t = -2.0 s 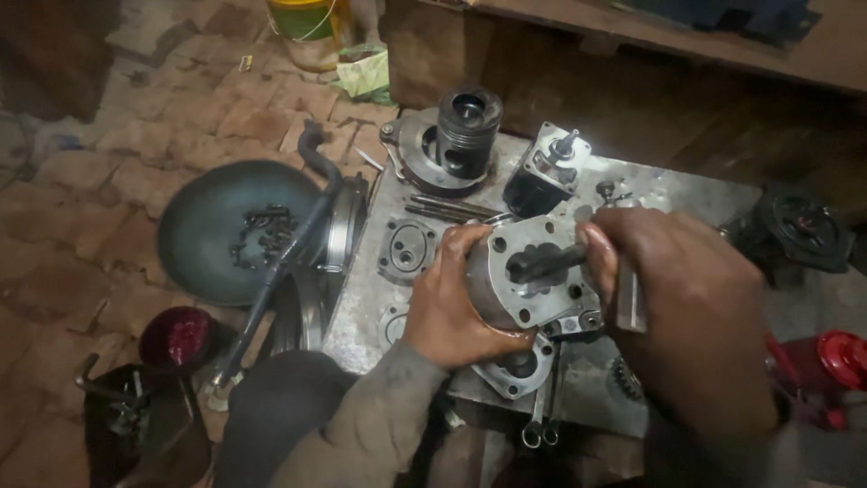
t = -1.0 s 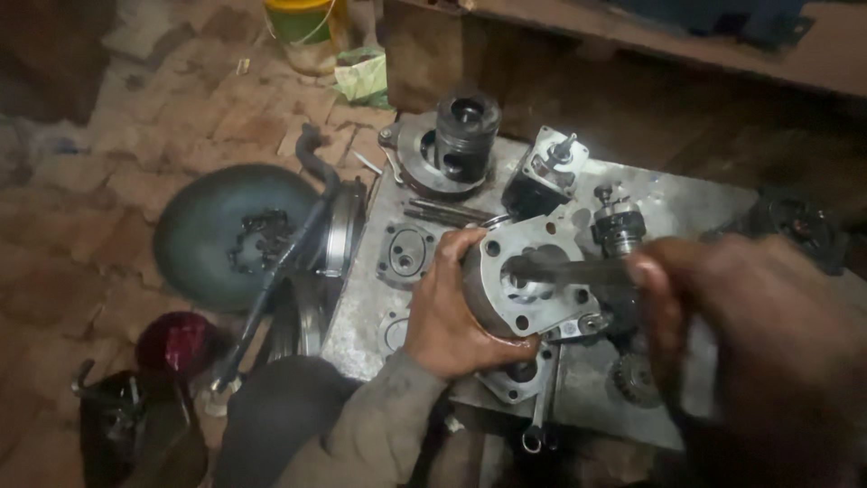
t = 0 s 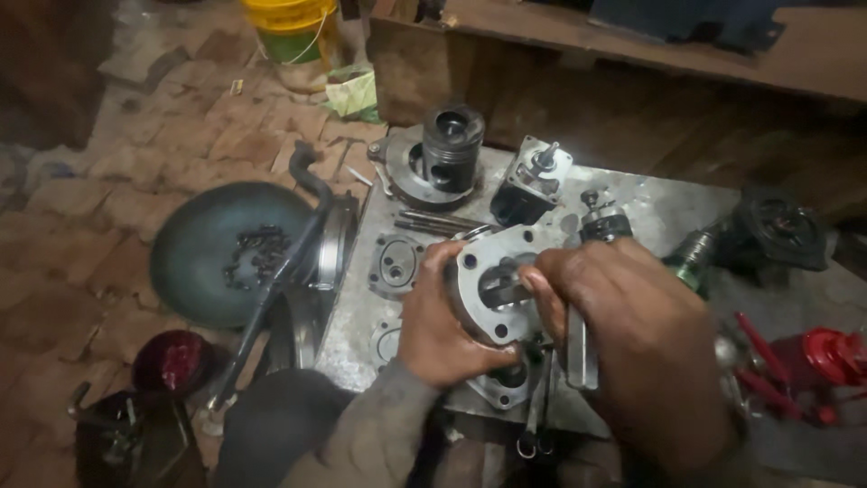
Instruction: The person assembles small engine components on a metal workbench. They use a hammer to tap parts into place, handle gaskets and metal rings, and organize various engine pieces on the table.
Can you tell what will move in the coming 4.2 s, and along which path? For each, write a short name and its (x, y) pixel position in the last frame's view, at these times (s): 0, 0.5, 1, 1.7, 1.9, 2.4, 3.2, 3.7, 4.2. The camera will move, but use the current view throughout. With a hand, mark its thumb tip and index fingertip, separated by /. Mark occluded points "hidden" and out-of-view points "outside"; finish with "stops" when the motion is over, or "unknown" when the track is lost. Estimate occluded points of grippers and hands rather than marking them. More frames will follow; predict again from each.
large L-shaped hex key: (549, 283) (601, 271) (598, 276) (560, 291) (600, 278) (610, 278) (634, 264) (666, 266) (673, 272)
tall grey pump housing: (501, 287) (511, 283) (514, 284) (504, 290) (516, 286) (512, 280) (386, 246) (526, 250) (529, 264)
left hand: (521, 344)/(461, 240) (523, 346)/(461, 241) (530, 343)/(465, 240) (526, 352)/(460, 243) (526, 353)/(460, 244) (525, 348)/(458, 241) (408, 241)/(354, 216) (536, 285)/(488, 216) (514, 296)/(506, 219)
right hand: (545, 293)/(556, 280) (599, 274)/(615, 265) (584, 288)/(597, 296) (534, 265)/(551, 256) (578, 249)/(592, 251) (630, 285)/(629, 276) (660, 236)/(660, 238) (702, 240)/(701, 244) (718, 245)/(710, 244)

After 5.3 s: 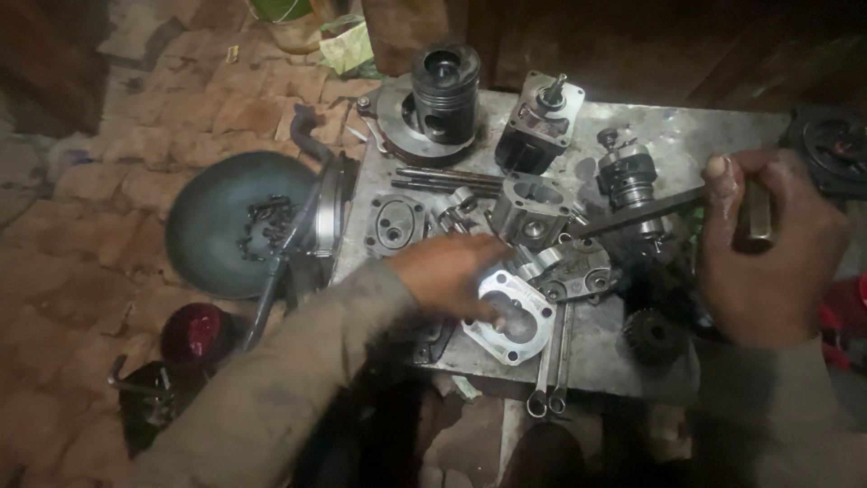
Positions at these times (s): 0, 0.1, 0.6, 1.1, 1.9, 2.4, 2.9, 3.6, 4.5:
large L-shaped hex key: (673, 205) (675, 205) (652, 197) (631, 196) (696, 198) (711, 199) (695, 215) (643, 225) (638, 227)
left hand: (494, 321)/(509, 250) (473, 271)/(484, 209) (402, 232)/(400, 180) (372, 236)/(366, 183) (388, 243)/(381, 182) (413, 252)/(407, 177) (400, 237)/(397, 176) (401, 249)/(396, 193) (459, 216)/(474, 207)
right hand: (714, 165)/(722, 177) (720, 162)/(725, 179) (700, 174)/(706, 180) (663, 162)/(675, 170) (759, 166)/(753, 179) (783, 159)/(766, 178) (751, 199)/(731, 202) (672, 179)/(679, 189) (668, 185)/(674, 198)

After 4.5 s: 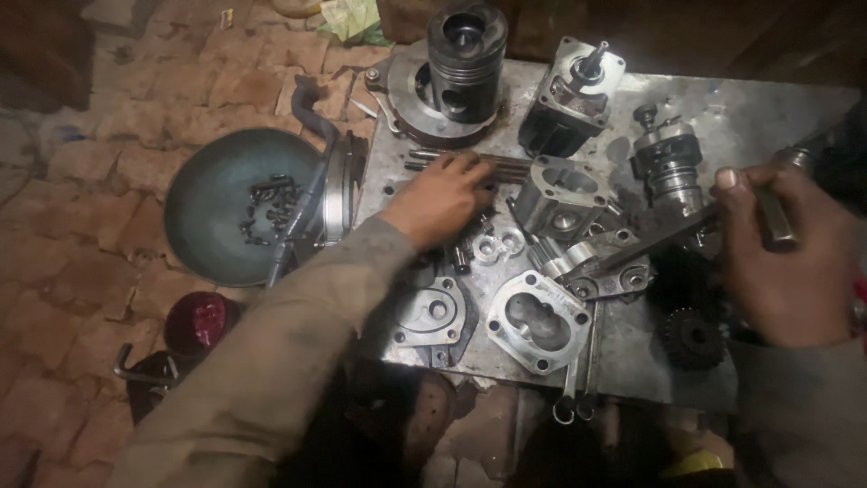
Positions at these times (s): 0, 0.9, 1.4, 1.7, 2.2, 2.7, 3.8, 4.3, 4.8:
large L-shaped hex key: (681, 228) (695, 227) (685, 229) (712, 197) (645, 258) (614, 236) (695, 321) (668, 322) (648, 328)
short steel gear shaft: hidden (477, 208) (475, 189) (490, 165) (528, 192) (461, 171) (472, 191) stops
figure-eight bushing block: hidden (502, 206) (506, 199) (544, 183) (592, 201) (585, 214) (503, 234) stops
left hand: (471, 207)/(487, 196) (485, 231)/(489, 202) (495, 208)/(493, 188) (520, 189)/(519, 162) (558, 226)/(557, 191) (483, 188)/(461, 160) (481, 238)/(464, 189) (523, 359)/(549, 266) (549, 386)/(580, 286)
right hand: (723, 181)/(727, 194) (732, 177)/(734, 192) (731, 188)/(735, 200) (741, 169)/(704, 194) (568, 255)/(583, 235) (582, 248)/(602, 216) (725, 231)/(711, 257) (708, 306)/(719, 307) (666, 314)/(682, 291)

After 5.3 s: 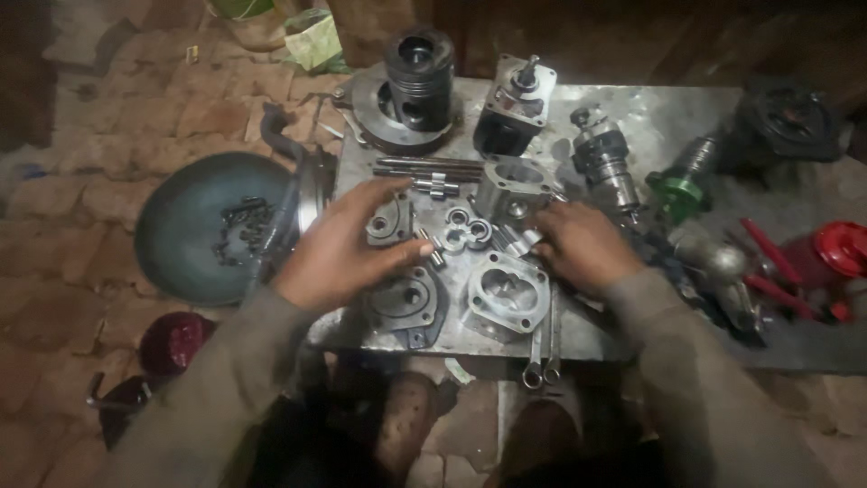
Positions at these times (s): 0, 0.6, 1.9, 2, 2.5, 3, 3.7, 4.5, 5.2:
long steel gear shaft: (512, 237) (540, 238) (487, 235) (489, 234) (423, 230) (402, 208) (403, 201) (403, 197) (418, 219)
figure-eight bushing block: (528, 241) (555, 228) (499, 219) (500, 216) (633, 188) (503, 228) (493, 241) stops
dark cloth rag: (625, 254) (625, 254) (625, 254) (625, 254) (625, 254) (625, 254) (620, 239) (718, 171) (648, 252)
left hand: (428, 255)/(409, 182) (430, 266)/(423, 204) (506, 260)/(479, 212) (507, 260)/(476, 212) (442, 239)/(410, 191) (389, 225)/(377, 192) (396, 215)/(375, 177) (400, 223)/(380, 184) (449, 235)/(431, 191)
right hand: (538, 251)/(528, 223) (558, 234)/(550, 224) (497, 224)/(488, 211) (501, 219)/(492, 205) (664, 131)/(638, 154) (484, 240)/(503, 215) (590, 219)/(607, 193) (801, 127)/(763, 118) (719, 211)/(747, 199)

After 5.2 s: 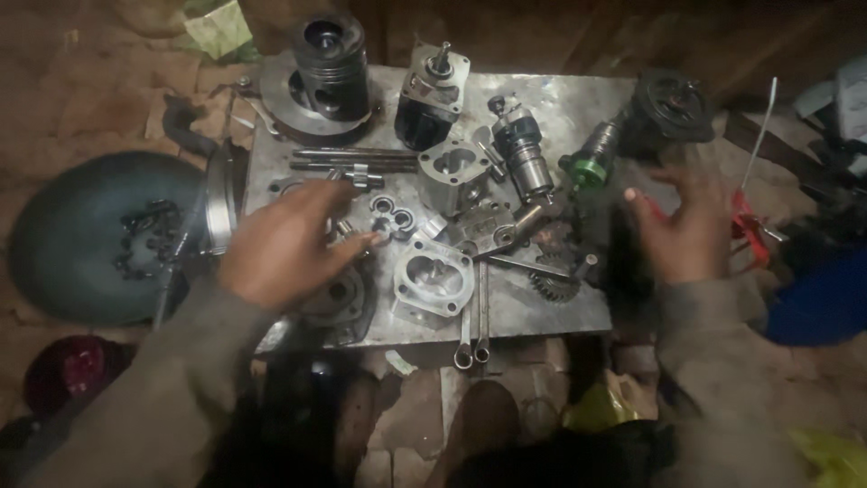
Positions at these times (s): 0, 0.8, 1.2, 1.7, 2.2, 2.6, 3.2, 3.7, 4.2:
tall grey pump housing: (452, 175) (452, 175) (452, 175) (452, 175) (452, 174) (450, 178) (432, 181) (427, 186) (407, 188)
silver pump housing: (433, 282) (428, 289) (435, 297) (428, 317) stops
long steel gear shaft: (339, 224) (317, 213) (293, 216) (293, 216) (306, 201) (307, 203) (298, 205) (305, 214) (311, 212)
left hand: (370, 240)/(347, 195) (304, 208)/(259, 164) (228, 248)/(183, 207) (264, 268)/(226, 216) (275, 218)/(264, 201) (283, 222)/(271, 207) (273, 227)/(262, 210) (272, 229)/(257, 213) (287, 242)/(267, 220)
right hand: (630, 194)/(654, 181) (432, 327)/(434, 240) (443, 345)/(450, 266) (431, 252)/(459, 208) (440, 215)/(463, 174) (438, 209)/(469, 175) (426, 205)/(452, 180) (411, 216)/(442, 181) (399, 219)/(422, 189)

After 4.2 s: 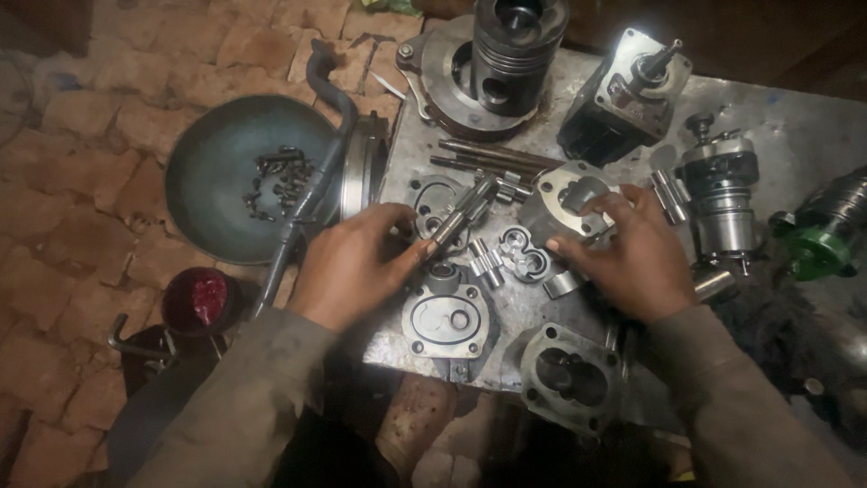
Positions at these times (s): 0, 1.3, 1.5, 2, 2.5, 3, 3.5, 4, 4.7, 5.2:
silver pump housing: (570, 377) (551, 358) (577, 317) (591, 345) stops
long steel gear shaft: (461, 217) (470, 201) (471, 204) (466, 247) stops
figure-eight bushing block: (440, 277) (440, 277) (440, 277) (430, 282) (428, 305) (464, 321) (483, 334) (494, 325) (526, 348) (498, 364)
thin black rubber seal: hidden hidden hidden hidden hidden hidden (471, 320) (454, 322) (441, 315) (417, 320)
left hand: (426, 246)/(408, 213) (427, 214)/(414, 205) (423, 215)/(413, 188) (407, 296)/(406, 254) (409, 311)/(415, 280) (439, 337)/(445, 305) (475, 356)/(475, 347) (441, 316)/(444, 312) (403, 292)/(399, 287) (433, 317)/(431, 307)
right hand: (552, 244)/(585, 211) (522, 387)/(550, 295) (545, 349)/(583, 275) (452, 368)/(461, 307) (436, 372)/(453, 323) (458, 356)/(476, 305) (485, 366)/(500, 330) (484, 364)/(503, 322) (537, 387)/(526, 343) (504, 393)/(498, 347)

